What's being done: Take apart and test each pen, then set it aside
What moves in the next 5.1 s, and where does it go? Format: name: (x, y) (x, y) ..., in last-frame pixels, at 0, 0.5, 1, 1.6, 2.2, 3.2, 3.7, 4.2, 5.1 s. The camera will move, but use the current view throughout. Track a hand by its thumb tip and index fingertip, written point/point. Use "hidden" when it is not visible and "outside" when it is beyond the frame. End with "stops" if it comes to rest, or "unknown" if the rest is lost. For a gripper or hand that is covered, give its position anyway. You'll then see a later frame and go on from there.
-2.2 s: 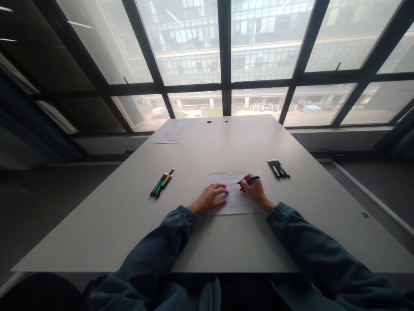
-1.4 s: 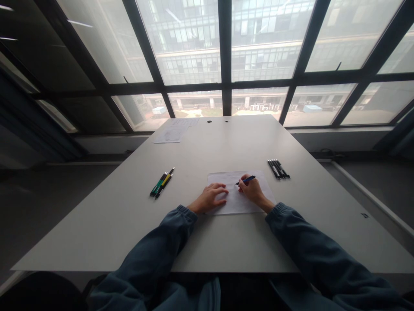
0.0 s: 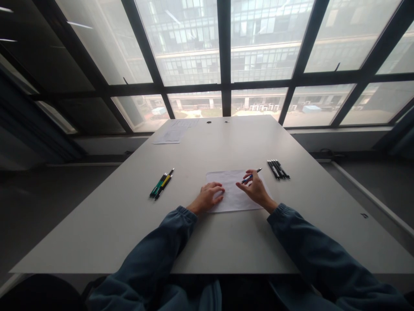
blue pen: (252, 176) (251, 177) (258, 171) (268, 162) (270, 169) stops
left hand: (222, 197)/(225, 192) (222, 197)/(225, 192) (222, 197)/(225, 192) (222, 197)/(225, 192) (222, 198)/(226, 192) (222, 197)/(225, 191) (222, 197)/(224, 189) (192, 178)/(194, 172) (155, 187)/(154, 183)
right hand: (237, 183)/(246, 174) (238, 184)/(244, 176) (251, 173)/(249, 171) (271, 166)/(272, 167) (271, 172)/(273, 172) (270, 170)/(272, 170) (247, 185)/(242, 182) (246, 186)/(242, 185) (243, 188)/(240, 187)

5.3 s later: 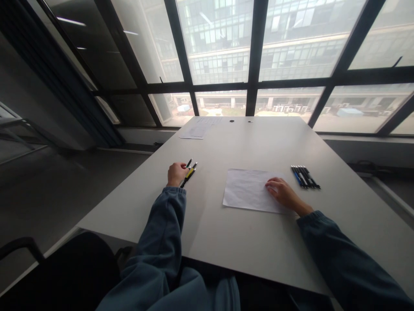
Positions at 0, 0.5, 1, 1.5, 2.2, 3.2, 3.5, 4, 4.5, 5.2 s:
green and black pen: (185, 168) (249, 181) (259, 175) stops
left hand: (189, 170)/(187, 166) (249, 182)/(245, 180) (246, 176)/(243, 171) (245, 178)/(243, 175) (243, 177)/(242, 174) (243, 177)/(242, 175) stops
right hand: (268, 188)/(265, 187) (263, 184)/(260, 183) (270, 181)/(267, 181) (275, 179)/(273, 177) stops

